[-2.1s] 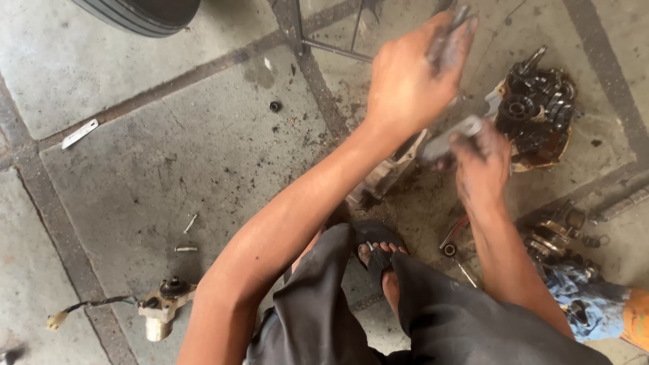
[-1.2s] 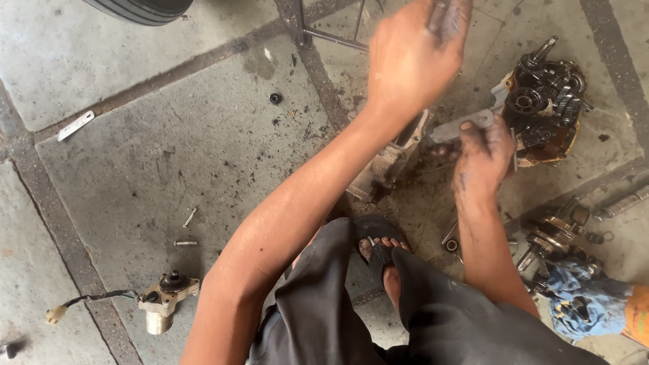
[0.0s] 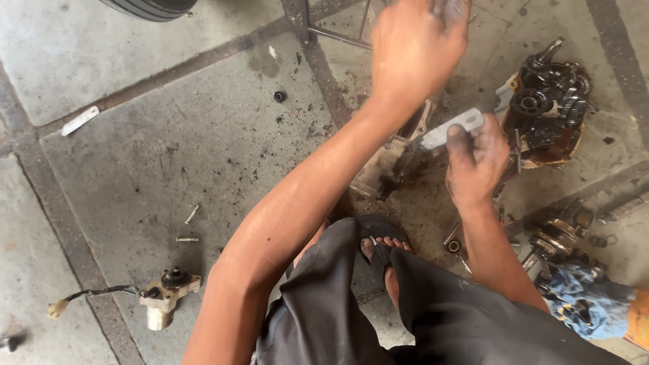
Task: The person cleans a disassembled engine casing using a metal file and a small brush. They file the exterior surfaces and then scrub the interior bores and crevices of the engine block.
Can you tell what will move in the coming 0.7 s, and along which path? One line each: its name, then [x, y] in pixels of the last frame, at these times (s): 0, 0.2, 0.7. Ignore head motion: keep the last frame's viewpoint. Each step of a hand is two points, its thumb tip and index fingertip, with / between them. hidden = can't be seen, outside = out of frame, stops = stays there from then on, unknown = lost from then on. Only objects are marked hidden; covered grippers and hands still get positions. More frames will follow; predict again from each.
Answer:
left hand: outside/[444, 8] outside/[441, 19] outside/[430, 18]
right hand: [454, 129]/[459, 124] [446, 128]/[447, 122] [452, 120]/[460, 108]

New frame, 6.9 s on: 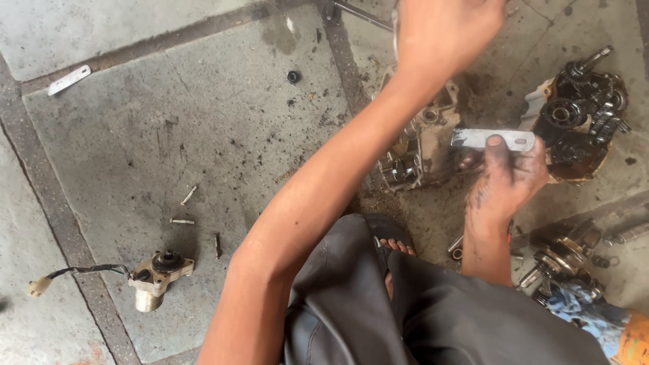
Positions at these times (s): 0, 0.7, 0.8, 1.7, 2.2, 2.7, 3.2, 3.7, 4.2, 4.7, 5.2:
engine casing half with long studs: [426, 137] [423, 142] [417, 143] [417, 140] [416, 137] [419, 139] [419, 140] [416, 146] [422, 147] [423, 146] [417, 147]
small white-handled brush: [493, 140] [479, 140] [464, 148] [463, 139] [471, 130] [486, 117] [472, 128] [472, 130] [491, 132] [495, 134] [477, 137]
left hand: outside [459, 25]/[438, 8] [448, 23]/[423, 6] [443, 20]/[415, 11] [444, 22]/[419, 14] [446, 27]/[418, 12] [456, 30]/[430, 15] [458, 33]/[433, 13] [456, 35]/[432, 16] [459, 39]/[438, 14] [478, 39]/[454, 19]
right hand: [495, 140]/[503, 136] [470, 143]/[480, 142] [471, 140]/[483, 137] [465, 132]/[475, 130] [465, 129]/[471, 128] [488, 115]/[499, 112] [478, 118]/[486, 115] [475, 123]/[486, 117] [494, 125]/[501, 123] [494, 129]/[505, 125] [488, 130]/[503, 127]

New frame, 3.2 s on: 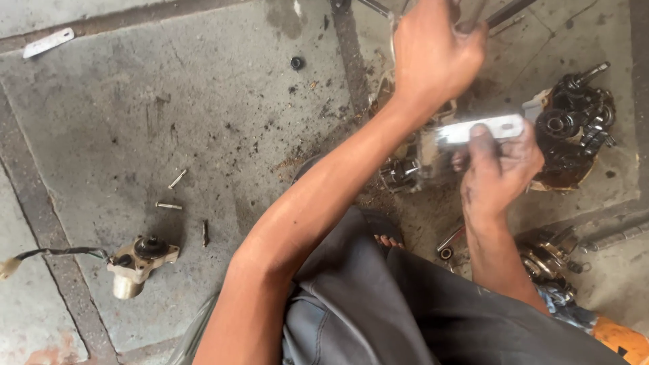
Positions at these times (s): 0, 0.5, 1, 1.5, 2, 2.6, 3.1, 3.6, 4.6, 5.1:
engine casing half with long studs: [426, 138] [423, 144] [428, 145] [430, 144] [424, 145] [430, 148] [422, 151] [424, 148] [423, 140] [425, 141]
small white-handled brush: [481, 130] [480, 132] [499, 135] [503, 137] [484, 139] [495, 149] [481, 148] [472, 147] [518, 153] [456, 169]
left hand: [476, 27]/[451, 9] [478, 31]/[454, 6] [475, 33]/[453, 10] [478, 36]/[459, 9] [499, 39]/[476, 15] [497, 37]/[472, 11] [491, 40]/[474, 16] [480, 35]/[461, 19] [480, 27]/[467, 17] [488, 18]/[475, 32]
right hand: [488, 120]/[496, 118] [485, 124]/[496, 120] [503, 128]/[510, 127] [503, 132]/[514, 129] [496, 133]/[512, 131] [493, 142]/[506, 140] [479, 148]/[490, 144] [478, 147]/[491, 144] [507, 154]/[514, 157] [454, 167]/[457, 159]

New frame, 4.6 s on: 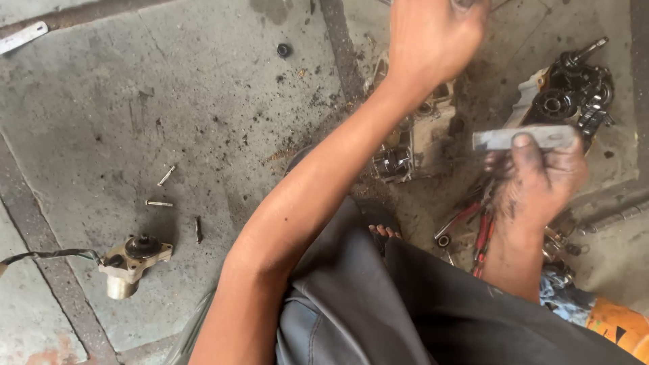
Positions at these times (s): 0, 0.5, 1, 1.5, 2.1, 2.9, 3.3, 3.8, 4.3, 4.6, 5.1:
engine casing half with long studs: [424, 127] [426, 128] [418, 123] [372, 105] [363, 123] [378, 108] stops
small white-handled brush: [522, 139] [458, 156] [507, 176] [457, 181] [463, 164] [460, 139] [458, 130] [466, 127] [455, 128] [469, 136] [436, 163]
left hand: [485, 4]/outside outside/[479, 9] outside/[439, 20] [260, 27]/[247, 26] [235, 71]/[232, 78] [269, 49]/[248, 49] [274, 50]/[255, 49] [286, 48]/[256, 41] [287, 43]/[262, 47] [278, 48]/[257, 49] [277, 47]/[255, 46]
right hand: [511, 140]/[518, 143] [455, 155]/[458, 146] [502, 177]/[505, 175] [464, 183]/[465, 178] [468, 166]/[466, 158] [461, 143]/[463, 126] [465, 131]/[458, 117] [467, 129]/[466, 117] [460, 125]/[456, 114] [470, 145]/[475, 130] [418, 171]/[441, 156]

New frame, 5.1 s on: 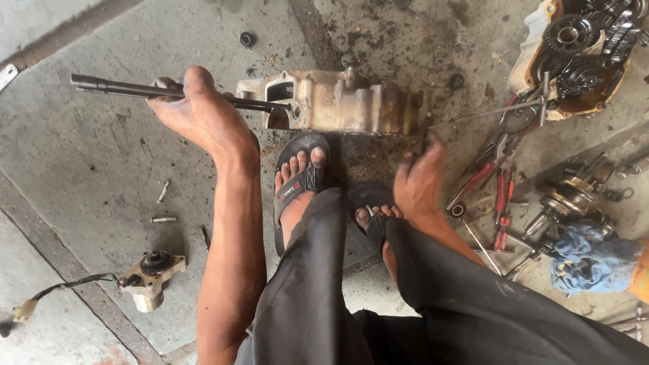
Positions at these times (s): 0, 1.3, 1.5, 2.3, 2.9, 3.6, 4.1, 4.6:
engine casing half with long studs: [333, 102] [334, 105] [332, 115] [339, 111] [343, 115] [336, 102] [328, 107] [328, 100]
small white-handled brush: [424, 145] [401, 171] [396, 196] [420, 158] [442, 160] [422, 116] [409, 122] [406, 110]
left hand: [197, 75]/[180, 78] [196, 88]/[172, 88] [201, 86]/[181, 89] [212, 76]/[191, 83] [215, 67]/[189, 73] [182, 73]/[178, 83] [183, 72]/[173, 76] [183, 72]/[175, 78]
right hand: [406, 157]/[428, 136] [397, 163]/[391, 176] [399, 195]/[395, 198] [418, 168]/[417, 169] [443, 170]/[441, 162] [425, 125]/[422, 122] [411, 131]/[409, 125] [409, 123]/[407, 118]

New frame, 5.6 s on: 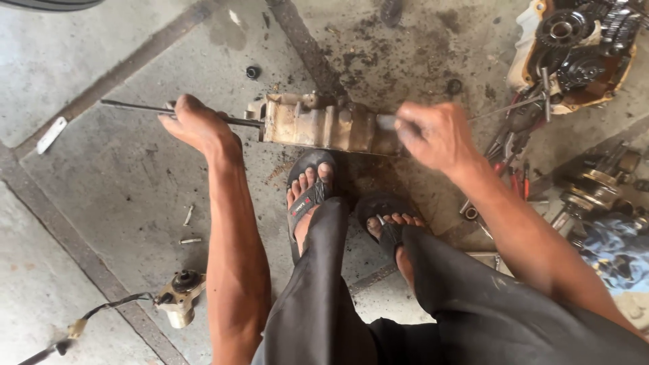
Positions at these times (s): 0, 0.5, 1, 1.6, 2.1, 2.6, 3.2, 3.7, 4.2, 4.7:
small white-handled brush: [391, 123] [389, 115] [391, 129] [393, 136] [398, 126] [389, 150] [400, 119] [398, 124] [397, 123] [404, 118]
left hand: [191, 106]/[184, 107] [190, 104]/[184, 109] [192, 98]/[187, 103] [198, 93]/[189, 93] [199, 91]/[193, 93] [195, 85]/[189, 86] [194, 89]/[186, 87] [194, 88]/[189, 89] [195, 82]/[191, 87] [195, 88]/[191, 93]
right hand: [397, 132]/[399, 132] [399, 126]/[399, 130] [392, 137]/[396, 144] [397, 137]/[398, 146] [407, 128]/[404, 134] [399, 145]/[396, 143] [408, 127]/[405, 134] [407, 129]/[405, 137] [404, 127]/[400, 132] [407, 128]/[409, 132]

